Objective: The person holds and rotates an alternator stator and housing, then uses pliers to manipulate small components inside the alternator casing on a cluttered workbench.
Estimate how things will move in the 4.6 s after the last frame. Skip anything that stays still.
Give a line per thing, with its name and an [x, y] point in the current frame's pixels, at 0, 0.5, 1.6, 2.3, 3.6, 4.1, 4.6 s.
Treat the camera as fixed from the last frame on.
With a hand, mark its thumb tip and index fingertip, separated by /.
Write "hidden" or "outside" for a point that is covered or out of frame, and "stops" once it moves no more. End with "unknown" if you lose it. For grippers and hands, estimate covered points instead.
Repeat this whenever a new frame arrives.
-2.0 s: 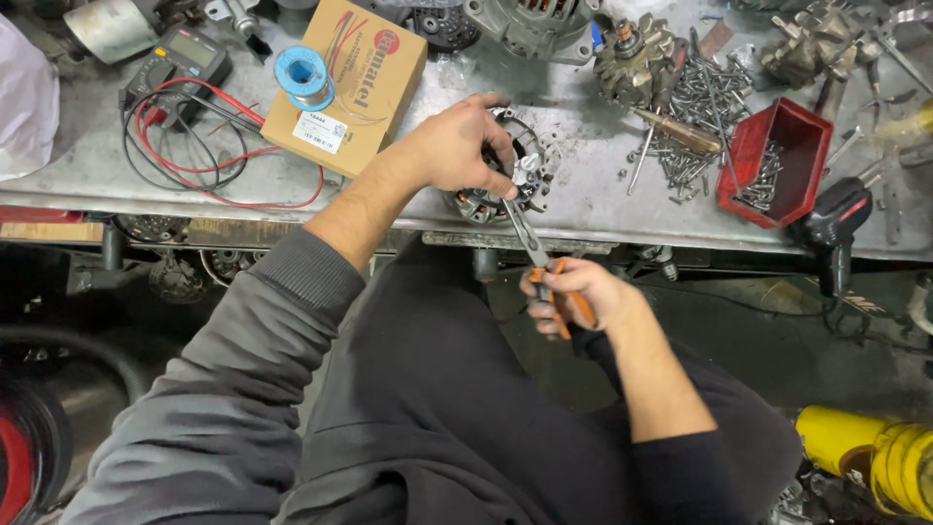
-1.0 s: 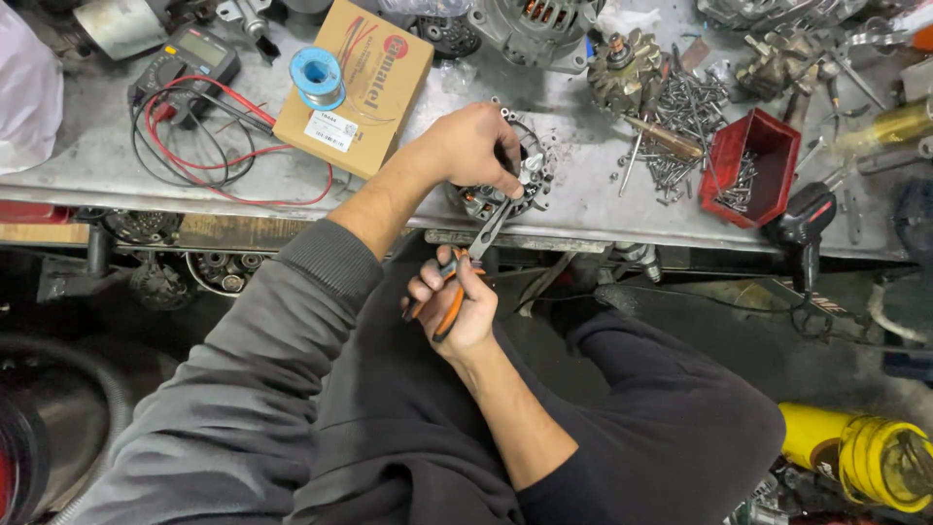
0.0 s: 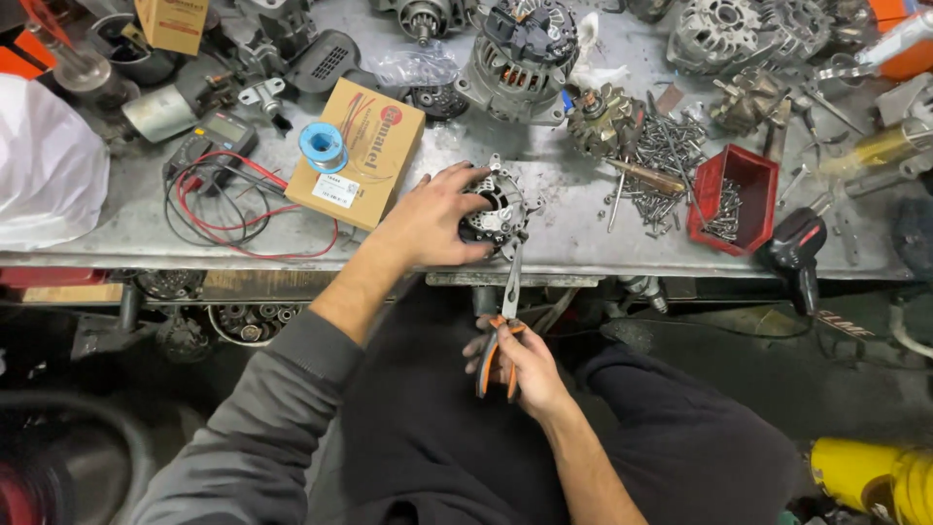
orange-handled long-nose pliers: [506, 322] [496, 315] [509, 310] [515, 313] [506, 312] [508, 310] [489, 307]
left hand: [479, 259]/[489, 207] [479, 264]/[498, 203] [477, 264]/[495, 204] [477, 267]/[496, 207] [505, 234]/[496, 208] stops
right hand: [506, 325]/[481, 323] [498, 316]/[472, 317] [507, 310]/[486, 316] [519, 315]/[487, 318] [508, 316]/[484, 317] [504, 314]/[485, 315] [486, 306]/[468, 310]

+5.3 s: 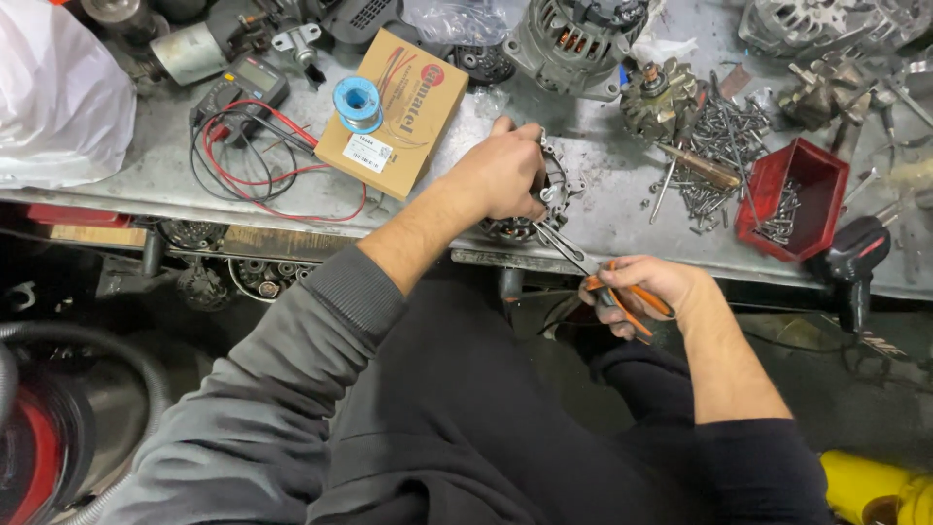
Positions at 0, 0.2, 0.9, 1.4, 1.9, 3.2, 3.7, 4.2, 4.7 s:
orange-handled long-nose pliers: [598, 279] [597, 278] [542, 305] [509, 296] [533, 322] [558, 368] [617, 286] [608, 285] [620, 281]
round alternator housing with rectifier plate: [522, 190] [524, 190] [530, 187] [530, 190] [523, 187] [540, 213] stops
left hand: [536, 220]/[533, 190] [535, 221]/[533, 189] [541, 222]/[538, 190] [538, 221]/[536, 189] [540, 216]/[532, 187] [536, 258]/[537, 207] [533, 264]/[541, 203] stops
right hand: [601, 274]/[591, 296] [599, 279]/[587, 302] [538, 314]/[516, 305] [491, 298]/[489, 300] [524, 329]/[509, 318] [550, 382]/[538, 364] [624, 313]/[622, 263] [621, 302]/[617, 269] [628, 308]/[626, 267]

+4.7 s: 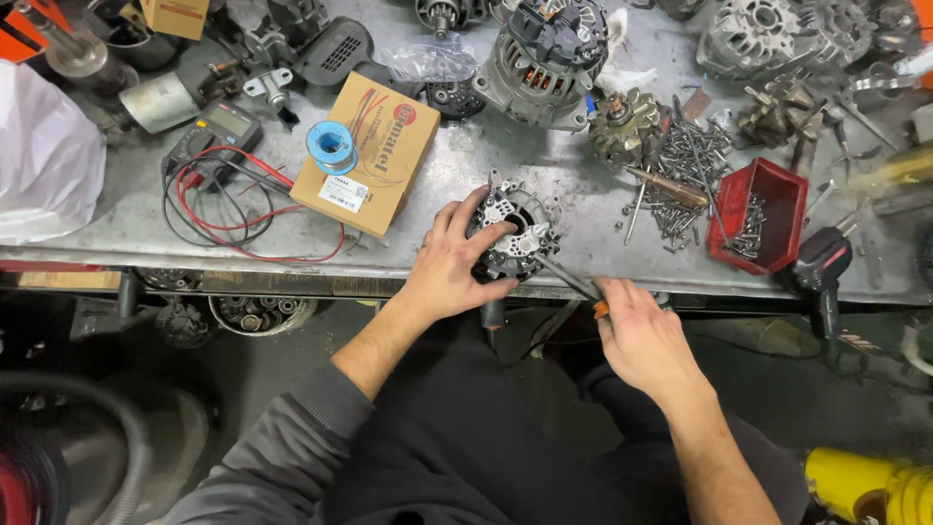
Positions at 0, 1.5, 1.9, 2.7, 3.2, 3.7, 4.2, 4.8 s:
orange-handled long-nose pliers: [596, 296] [611, 283] [607, 275] [595, 279] [599, 304] [583, 314] [586, 310] [594, 315]
round alternator housing with rectifier plate: [512, 232] [518, 236] [519, 233] [515, 230] [538, 233] stops
left hand: [510, 289]/[512, 229] [511, 291]/[515, 230] [489, 274]/[520, 218] [485, 273]/[520, 219] [541, 293]/[535, 224] [525, 296]/[528, 225] [527, 297]/[528, 226] [539, 289]/[514, 224]
right hand: [606, 322]/[601, 283] [619, 307]/[610, 265] [627, 301]/[599, 258] [607, 293]/[597, 267] [608, 329]/[606, 279] [588, 343]/[593, 298] [596, 336]/[594, 293] [591, 347]/[608, 301]

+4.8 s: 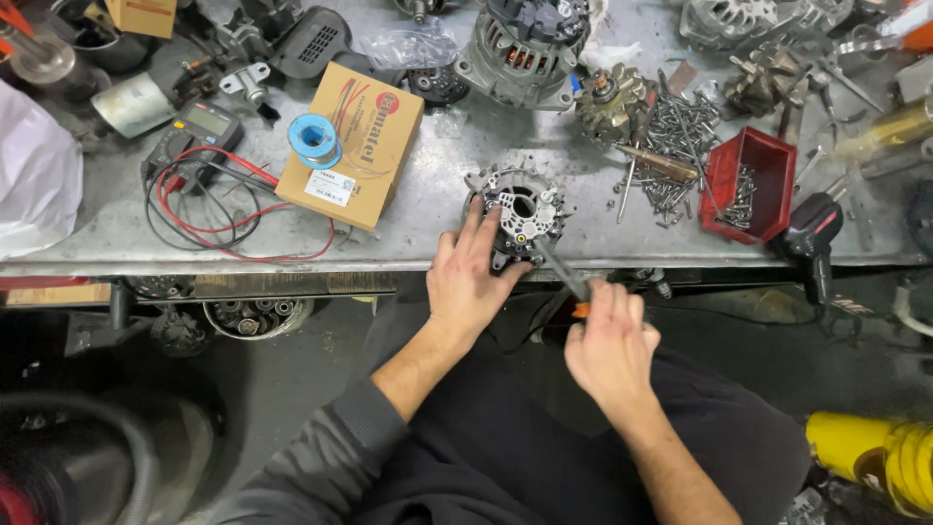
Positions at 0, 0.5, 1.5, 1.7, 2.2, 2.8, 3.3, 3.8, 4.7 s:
orange-handled long-nose pliers: [582, 295] [567, 296] [569, 296] [571, 307] [557, 303] [565, 304] [585, 308] [565, 335] [543, 346]
left hand: [525, 272]/[496, 207] [518, 271]/[494, 216] [537, 282]/[494, 221] [518, 285]/[483, 217] [506, 283]/[511, 211] [527, 274]/[503, 218] [515, 255]/[506, 223] [516, 260]/[507, 222] [511, 268]/[506, 222]
right hand: [580, 326]/[595, 280] [568, 327]/[579, 282] [569, 330]/[582, 283] [570, 340]/[582, 290] [564, 330]/[570, 288] [568, 331]/[577, 289] [583, 341]/[596, 295] [565, 370]/[558, 332] [536, 363]/[529, 343]

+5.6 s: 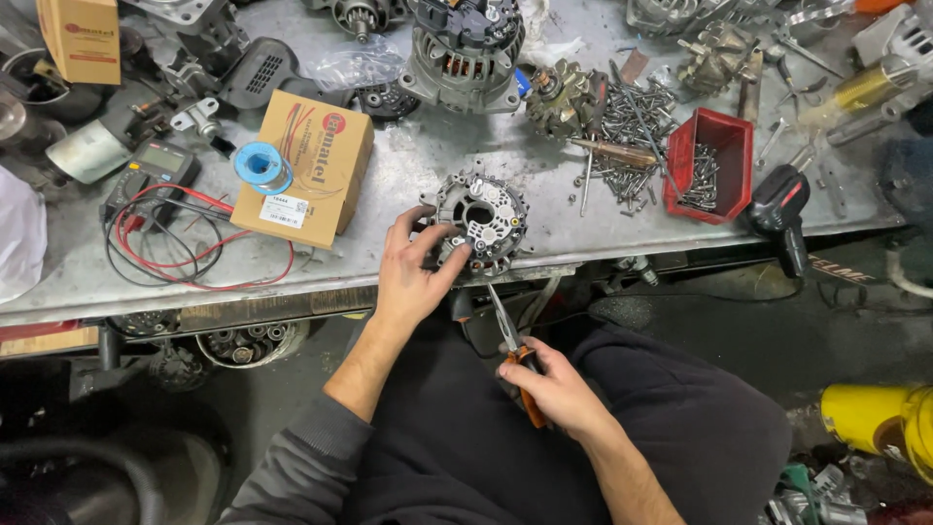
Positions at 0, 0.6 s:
left hand: [464, 251]/[452, 229] [480, 268]/[452, 223]
right hand: [503, 369]/[499, 349] [520, 378]/[517, 357]

